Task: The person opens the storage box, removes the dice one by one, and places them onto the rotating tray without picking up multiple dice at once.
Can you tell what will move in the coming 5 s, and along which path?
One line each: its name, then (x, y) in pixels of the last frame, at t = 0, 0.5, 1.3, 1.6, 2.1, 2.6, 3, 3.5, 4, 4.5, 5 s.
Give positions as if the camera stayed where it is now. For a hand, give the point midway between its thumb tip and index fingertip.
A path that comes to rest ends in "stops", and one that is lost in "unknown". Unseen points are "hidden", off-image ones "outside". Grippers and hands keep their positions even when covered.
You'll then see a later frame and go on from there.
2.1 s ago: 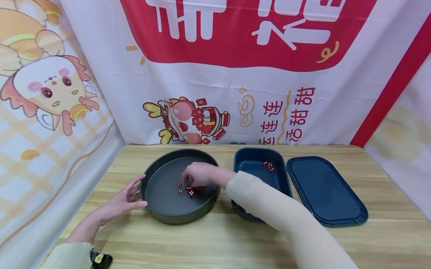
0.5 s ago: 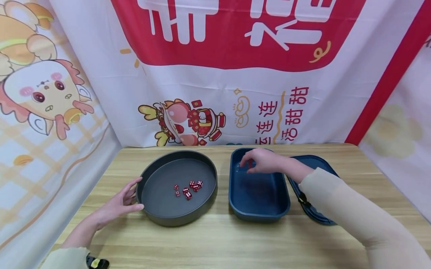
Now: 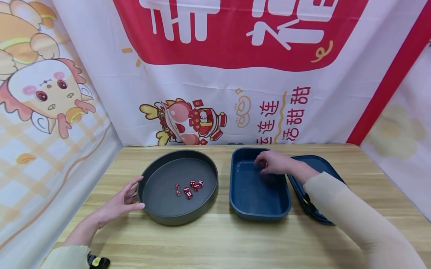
small red die: (261, 164) (261, 164) (259, 165) (258, 165) (248, 159) (233, 160) (214, 163) (192, 169) (182, 178) (185, 182) (186, 182)
right hand: (254, 168) (256, 166) (254, 167) (253, 167) (243, 160) (228, 162) (209, 165) (187, 170) (179, 178) (182, 180) (196, 173)

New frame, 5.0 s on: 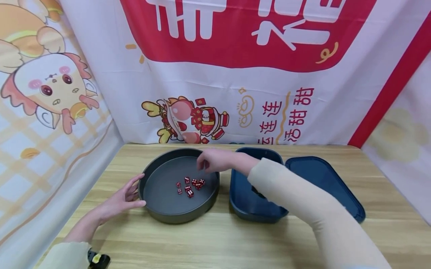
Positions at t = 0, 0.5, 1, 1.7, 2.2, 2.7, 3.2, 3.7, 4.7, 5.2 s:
larger red die: (269, 167) (269, 167) hidden hidden (264, 167) (261, 170) (259, 166) (242, 162) (182, 179) (174, 194)
right hand: (198, 172) (234, 164) (258, 167) (259, 166) (259, 167) (257, 171) (255, 166) (237, 163) (179, 181) (171, 194)

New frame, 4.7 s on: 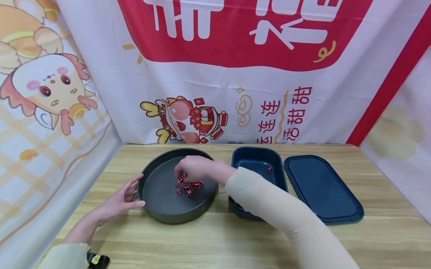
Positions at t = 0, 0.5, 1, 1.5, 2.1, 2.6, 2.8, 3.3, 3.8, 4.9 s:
larger red die: (181, 179) (174, 194) stops
right hand: (178, 181) (170, 194) (173, 189) (185, 180) (222, 181) (248, 179) (254, 174) (259, 169) stops

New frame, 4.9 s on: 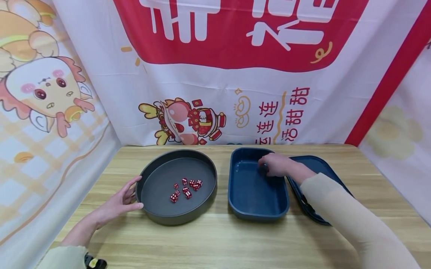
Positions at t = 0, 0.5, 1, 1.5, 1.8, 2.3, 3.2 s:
small red die: hidden (265, 172) (262, 174) (262, 173) (257, 168) (233, 162) (190, 171)
right hand: (258, 171) (256, 173) (257, 176) (257, 176) (252, 170) (230, 164) (186, 172)

